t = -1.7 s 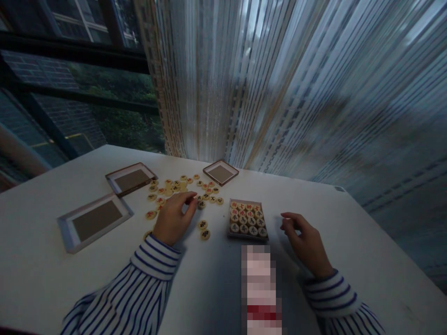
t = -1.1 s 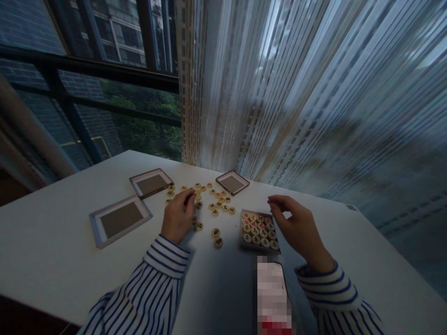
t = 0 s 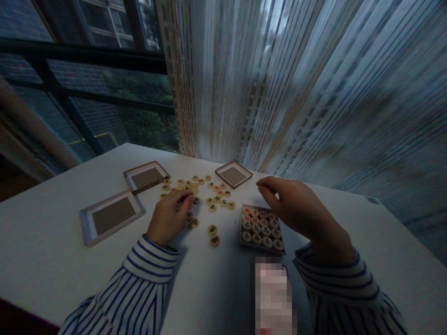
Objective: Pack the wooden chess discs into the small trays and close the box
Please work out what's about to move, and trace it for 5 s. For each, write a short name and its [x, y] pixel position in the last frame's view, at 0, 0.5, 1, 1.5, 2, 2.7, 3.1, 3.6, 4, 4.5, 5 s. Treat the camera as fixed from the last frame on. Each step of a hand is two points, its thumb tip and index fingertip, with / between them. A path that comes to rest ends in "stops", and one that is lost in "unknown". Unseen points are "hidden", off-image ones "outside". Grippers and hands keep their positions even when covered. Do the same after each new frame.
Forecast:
wooden chess disc with black character: [194, 223] [194, 223] [194, 222] [194, 222] [201, 214] [210, 210] [225, 219] [251, 216] [248, 218] [251, 221] [250, 213]
left hand: [191, 197]/[193, 195] [192, 215]/[199, 210] [190, 229]/[201, 217] [190, 229]/[200, 219] [201, 217]/[205, 210] [213, 215]/[212, 204] [233, 226]/[226, 215] [255, 221]/[250, 215] [254, 223]/[250, 218] [257, 226]/[253, 214] [250, 211]/[248, 209]
right hand: [263, 188]/[257, 188] [245, 202]/[241, 199] [243, 206]/[238, 202] [242, 208]/[237, 203] [241, 208]/[236, 202] [241, 211]/[235, 204] [249, 209]/[244, 206] [266, 204]/[265, 212] [258, 217]/[260, 227] [257, 216]/[256, 221] [259, 209]/[252, 214]

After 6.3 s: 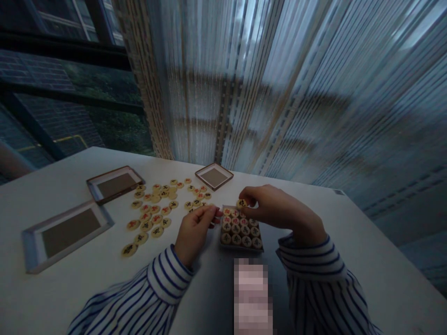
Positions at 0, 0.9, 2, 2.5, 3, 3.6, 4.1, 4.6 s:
wooden chess disc with black character: [242, 204] [246, 210] [244, 214] [245, 213] hidden hidden hidden hidden
left hand: [217, 206]/[221, 212] [225, 216]/[226, 219] [224, 216]/[226, 219] [224, 217]/[226, 221] [228, 219]/[234, 217] [237, 214]/[241, 216] [239, 217]/[237, 221] [238, 218]/[238, 221]
right hand: [243, 209]/[242, 205] [249, 215]/[247, 214] [248, 222]/[245, 221] [250, 219]/[245, 217] [257, 213]/[254, 213] [253, 222]/[249, 220] stops

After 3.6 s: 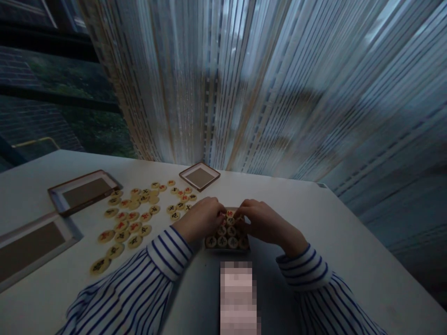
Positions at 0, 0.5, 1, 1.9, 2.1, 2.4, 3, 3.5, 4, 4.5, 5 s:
left hand: [222, 216]/[227, 217] [225, 218]/[224, 222] [224, 219]/[224, 222] [224, 220]/[227, 222] [224, 220]/[227, 222] [225, 219]/[227, 223] [223, 216]/[223, 217] [219, 202]/[218, 205] [209, 214]/[210, 216] [197, 220]/[199, 219] [197, 219]/[198, 218]
right hand: [239, 222]/[235, 221] [238, 222]/[235, 221] [236, 222]/[236, 223] [235, 223]/[234, 223] [234, 222]/[233, 223] [234, 223]/[234, 222] [248, 217]/[245, 218] [250, 208]/[250, 212] [256, 229]/[242, 226] [249, 235]/[235, 233] [248, 234]/[238, 234]

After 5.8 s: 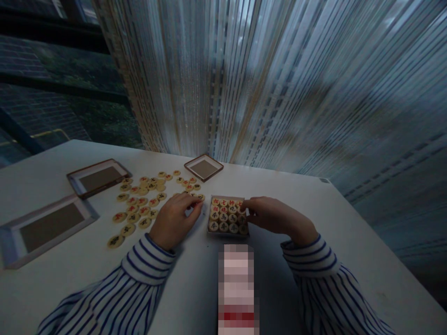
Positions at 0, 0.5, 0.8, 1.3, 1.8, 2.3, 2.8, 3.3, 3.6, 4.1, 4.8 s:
left hand: [201, 204]/[202, 204] [200, 205]/[201, 205] [201, 204]/[202, 204] [201, 205]/[202, 205] [201, 204]/[202, 205] [201, 204]/[202, 204] [201, 205]/[201, 206] [202, 209]/[203, 209] [203, 209]/[204, 210] [203, 209]/[204, 210] [211, 226]/[209, 204]
right hand: [249, 218]/[241, 213] [242, 219]/[230, 218] [239, 219]/[231, 220] [239, 219]/[231, 219] [244, 222]/[233, 221] [240, 229]/[234, 231] [243, 227]/[231, 224] [249, 226]/[240, 225] [231, 228]/[227, 227] [226, 228]/[227, 232] [246, 200]/[244, 199]

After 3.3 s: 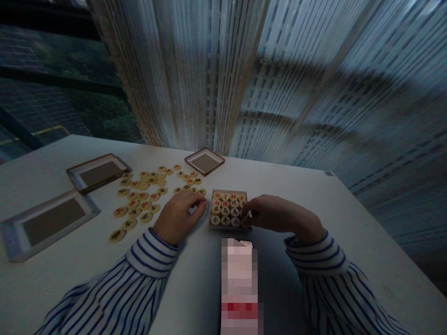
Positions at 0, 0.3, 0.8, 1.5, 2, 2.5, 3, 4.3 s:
left hand: [204, 203]/[205, 204] [204, 203]/[206, 204] [205, 203]/[206, 204] [213, 221]/[211, 198] [211, 231]/[217, 204] [211, 228]/[215, 205] [210, 228]/[215, 205] [176, 218]/[174, 211]
right hand: [252, 220]/[243, 219] [234, 222]/[229, 221] [228, 222]/[230, 226] [249, 193]/[247, 192] [251, 226]/[246, 207] [249, 230]/[245, 210] [250, 229]/[245, 210] [251, 223]/[249, 227]

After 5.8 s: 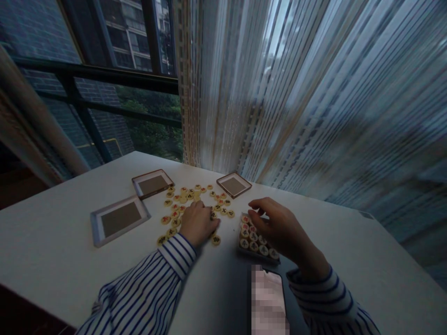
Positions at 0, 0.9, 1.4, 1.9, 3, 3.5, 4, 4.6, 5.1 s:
wooden chess disc with black character: [212, 214] [223, 210] [251, 200] [259, 206] [261, 205] [259, 205] [259, 204] [256, 208] [255, 215]
left hand: [218, 218]/[210, 216] [223, 213]/[221, 208] [252, 205]/[252, 198] [260, 212]/[258, 207] [260, 210]/[258, 204] [258, 201]/[257, 203] [256, 202]/[257, 201] [257, 206]/[254, 206] [248, 206]/[246, 207]
right hand: [252, 212]/[248, 208] [264, 208]/[260, 202] [273, 204]/[268, 199] [267, 214]/[259, 207] [265, 212]/[260, 203] [264, 211]/[258, 203] [261, 210]/[257, 201] [256, 214]/[254, 207] [255, 219]/[253, 213]

